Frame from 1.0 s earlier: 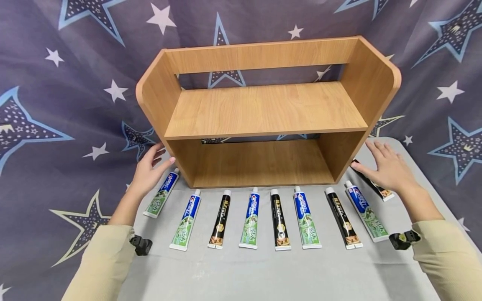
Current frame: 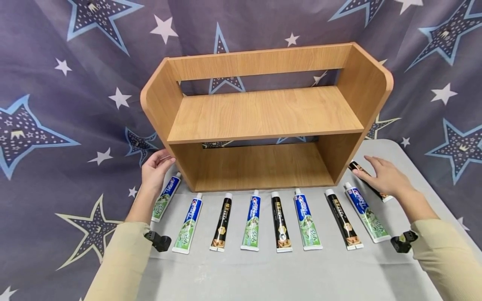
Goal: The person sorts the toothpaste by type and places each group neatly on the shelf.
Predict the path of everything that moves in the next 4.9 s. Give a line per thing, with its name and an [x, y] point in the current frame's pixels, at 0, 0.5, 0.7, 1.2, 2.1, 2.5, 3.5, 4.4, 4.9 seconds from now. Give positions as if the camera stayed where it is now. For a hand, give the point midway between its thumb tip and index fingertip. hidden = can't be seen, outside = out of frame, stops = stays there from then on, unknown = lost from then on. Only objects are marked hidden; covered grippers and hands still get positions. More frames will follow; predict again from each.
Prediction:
right hand: [353, 163] [356, 169] [356, 171] [357, 173] [363, 178] [361, 177] [354, 179] [361, 177] [360, 178]

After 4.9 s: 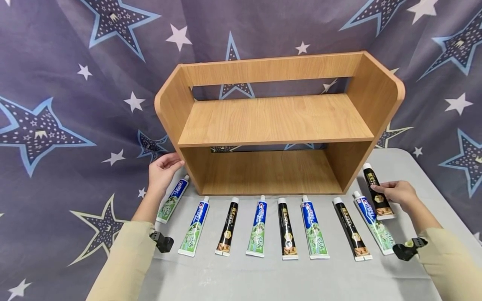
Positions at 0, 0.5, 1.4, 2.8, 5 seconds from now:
black toothpaste tube: [378, 192] [373, 198] [368, 203] [367, 191] [340, 112]
right hand: [370, 187] [364, 195] [360, 198] [360, 184] [332, 110]

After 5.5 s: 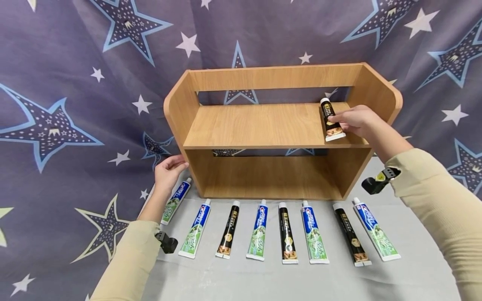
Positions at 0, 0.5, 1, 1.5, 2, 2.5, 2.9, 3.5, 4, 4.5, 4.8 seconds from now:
right hand: [325, 117] [323, 118] [327, 117] [327, 117] [326, 117] [326, 117] [330, 117] [335, 122] [347, 139] [353, 169] [355, 183]

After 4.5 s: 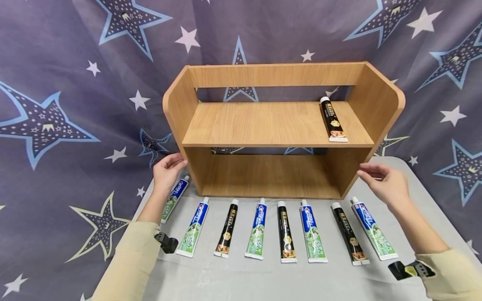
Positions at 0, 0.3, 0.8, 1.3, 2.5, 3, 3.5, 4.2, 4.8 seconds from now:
blue and green toothpaste tube: [372, 229] [372, 229] [372, 229] [372, 229] [371, 229] [369, 230] [368, 230] [364, 229] [354, 224]
right hand: [353, 169] [355, 183] [358, 199] [364, 208] [364, 222] [362, 223] [360, 223] [355, 222] [343, 219]

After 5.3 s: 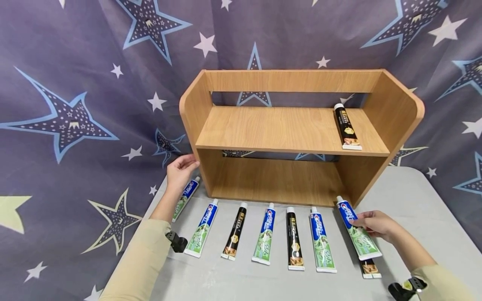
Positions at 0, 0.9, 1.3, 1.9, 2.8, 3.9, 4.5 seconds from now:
blue and green toothpaste tube: [356, 228] [335, 203] [330, 195] [326, 184] [325, 181] stops
right hand: [346, 222] [328, 200] [324, 193] [321, 181] stops

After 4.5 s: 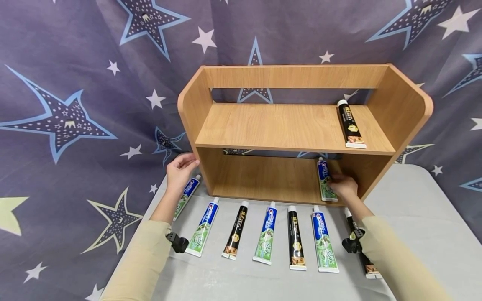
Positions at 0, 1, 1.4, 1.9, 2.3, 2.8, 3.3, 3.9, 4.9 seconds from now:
black toothpaste tube: [361, 245] [361, 245] [361, 245] [361, 245] [361, 246] [358, 245] [358, 245] [355, 241] [345, 229]
right hand: [325, 180] [338, 202] [347, 213] [354, 225] [350, 228] [348, 231] [348, 231] [344, 227] [332, 215]

